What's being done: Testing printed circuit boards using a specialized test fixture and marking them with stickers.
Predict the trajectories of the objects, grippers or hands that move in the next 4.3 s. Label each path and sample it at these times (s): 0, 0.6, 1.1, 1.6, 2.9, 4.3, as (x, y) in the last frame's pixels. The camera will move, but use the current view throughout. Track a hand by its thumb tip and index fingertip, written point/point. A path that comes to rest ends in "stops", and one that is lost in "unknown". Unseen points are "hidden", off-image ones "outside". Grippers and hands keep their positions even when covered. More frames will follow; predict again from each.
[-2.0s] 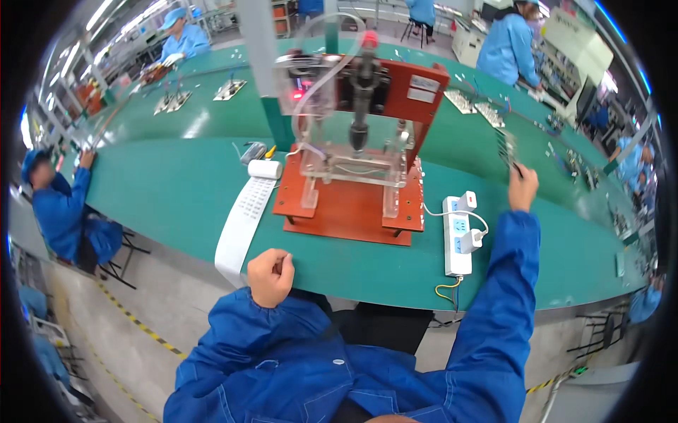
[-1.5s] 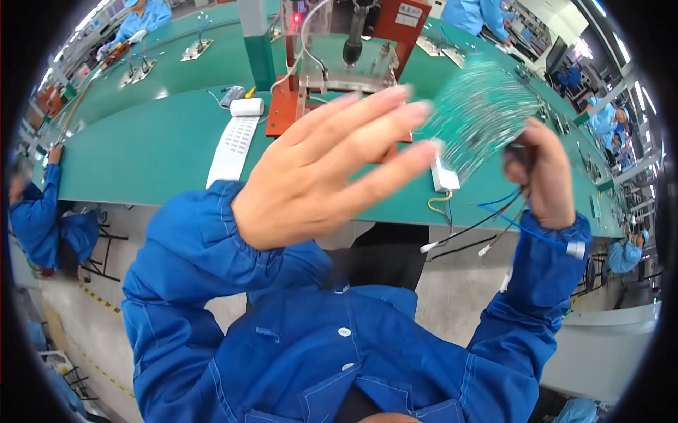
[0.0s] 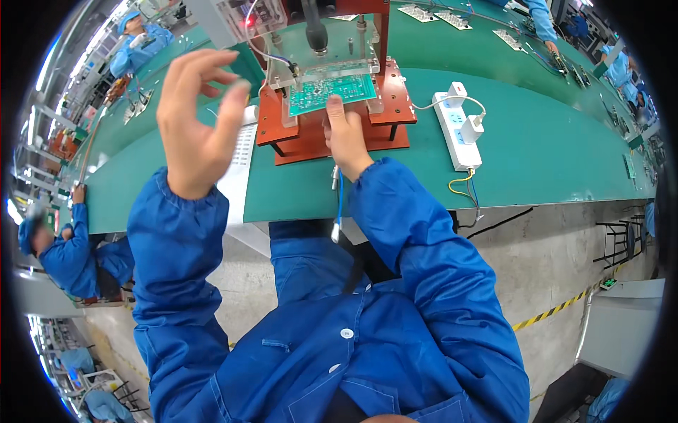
red-handled clamp lever of the test fixture: (298, 14) (298, 14) (298, 14) (298, 14) (298, 14) outside
left hand: (242, 94)/(232, 56) outside outside (218, 170)/(204, 156) (230, 198)/(226, 186) (296, 208)/(296, 200)
right hand: (329, 97)/(328, 126) (324, 102)/(311, 122) (325, 99)/(333, 133) (389, 170)/(397, 145) (299, 136)/(268, 119) outside

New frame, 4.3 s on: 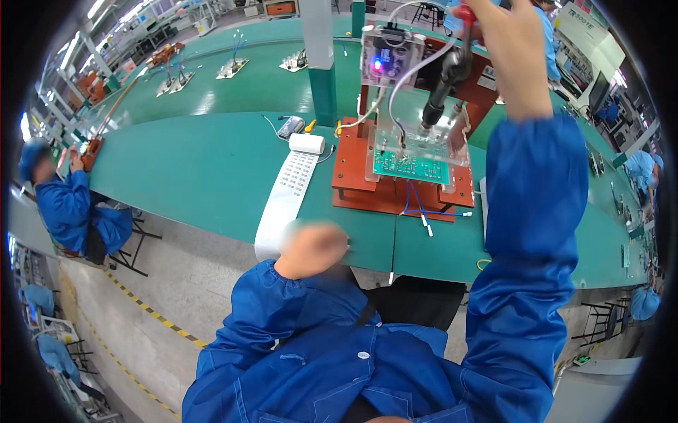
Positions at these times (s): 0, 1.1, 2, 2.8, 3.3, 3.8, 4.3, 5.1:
circuit board with wires: (411, 167) (392, 260) (380, 265) (382, 268) (235, 120) (333, 78) stops
red-handled clamp lever of the test fixture: (464, 15) hidden hidden hidden hidden hidden (452, 28) (452, 28)
left hand: (342, 248)/(343, 240) (365, 289)/(386, 233) (364, 286)/(374, 235) (357, 287)/(374, 235) (236, 143)/(226, 138) (262, 102)/(237, 106) (260, 152)/(248, 125) (259, 147)/(245, 129)
right hand: outside (403, 238)/(397, 216) (416, 255)/(421, 250) (431, 265)/(432, 246) (424, 262)/(428, 250) (481, 271)/(480, 259) (470, 83)/(465, 65) (388, 77)/(385, 63)

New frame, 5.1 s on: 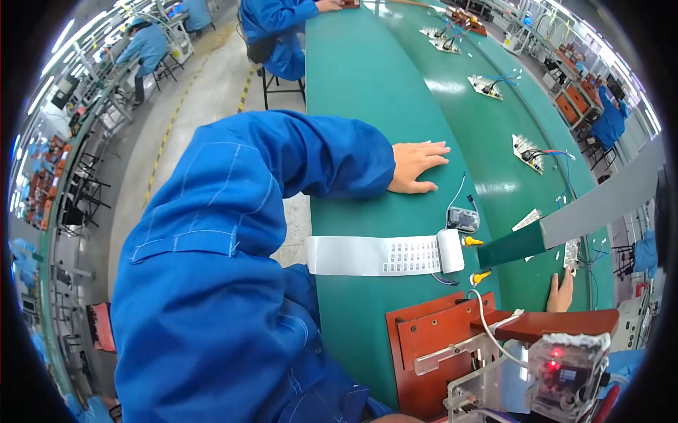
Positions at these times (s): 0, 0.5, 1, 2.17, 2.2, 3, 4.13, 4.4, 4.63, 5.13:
circuit board with wires: (572, 254) (572, 254) (572, 254) (555, 256) (554, 254) (580, 355) outside outside (444, 414) (457, 393)
right hand: (555, 278)/(568, 267) (545, 261)/(558, 251) (545, 244)/(559, 234) (549, 256)/(560, 245) (549, 257)/(561, 245) (566, 378)/(570, 370) (310, 399)/(338, 391) (384, 401)/(373, 381) (442, 381)/(425, 364) (451, 362)/(431, 345)

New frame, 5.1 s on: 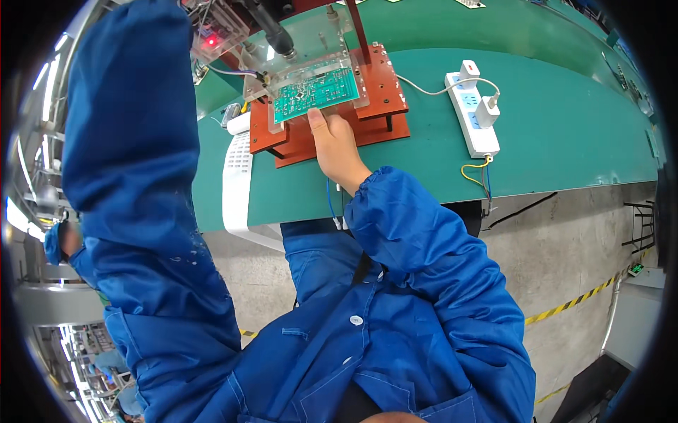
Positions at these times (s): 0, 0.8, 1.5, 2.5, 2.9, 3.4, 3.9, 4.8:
circuit board with wires: (315, 94) (310, 97) (310, 97) (310, 97) (310, 97) (310, 97) (310, 97) (298, 149)
left hand: outside (351, 224)/(361, 209) (406, 363)/(399, 348) (247, 161)/(245, 149) (245, 163)/(235, 152) (300, 196)/(297, 187) (299, 197)/(295, 191) (332, 232)/(300, 196)
right hand: (312, 109)/(312, 131) (329, 150)/(332, 126) (478, 143)/(494, 126) (254, 173)/(252, 165) (256, 177)/(257, 175) (262, 37)/(230, 1) unknown

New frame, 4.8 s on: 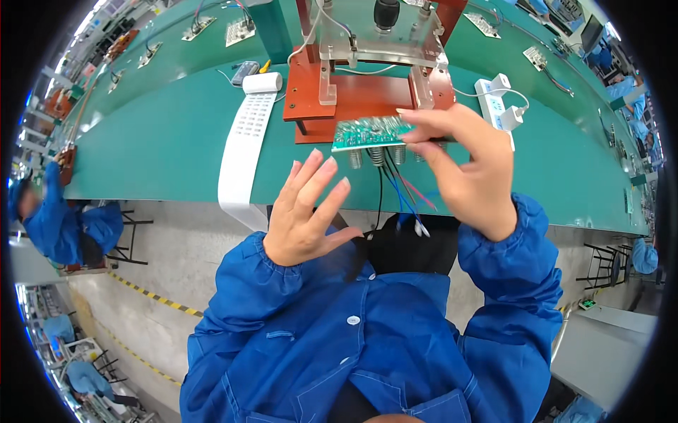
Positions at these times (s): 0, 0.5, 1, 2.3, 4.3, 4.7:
circuit board with wires: (373, 134) (380, 209) (378, 208) (379, 210) hidden (309, 13)
left hand: (349, 227)/(345, 184) (352, 236)/(374, 184) (350, 241)/(369, 176) (360, 239)/(370, 172) (318, 189)/(318, 182) (294, 219)/(291, 215)
right hand: (426, 147)/(411, 108) (397, 186)/(392, 162) (413, 195)/(416, 194) (413, 227)/(409, 178) (413, 10)/(403, 2) (342, 12)/outside

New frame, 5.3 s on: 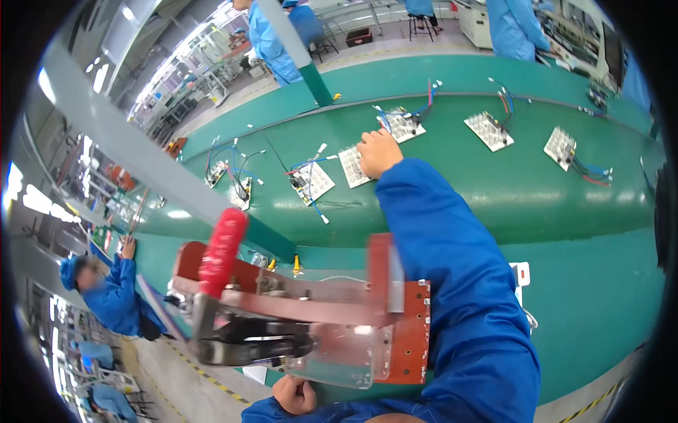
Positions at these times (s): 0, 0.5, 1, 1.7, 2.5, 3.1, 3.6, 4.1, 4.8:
circuit board with wires: (357, 165) (358, 95) hidden outside (344, 385) (340, 336) (373, 324) (341, 338) (341, 338)
red-handled clamp lever of the test fixture: (222, 252) (222, 252) (222, 252) hidden hidden hidden (275, 383) (259, 401) (259, 401)
left hand: (307, 384)/(306, 379) (323, 376)/(324, 374) (320, 371)/(319, 369) outside (298, 391)/(277, 366) unknown
right hand: (362, 158)/(363, 149) (367, 85)/(369, 74) unknown

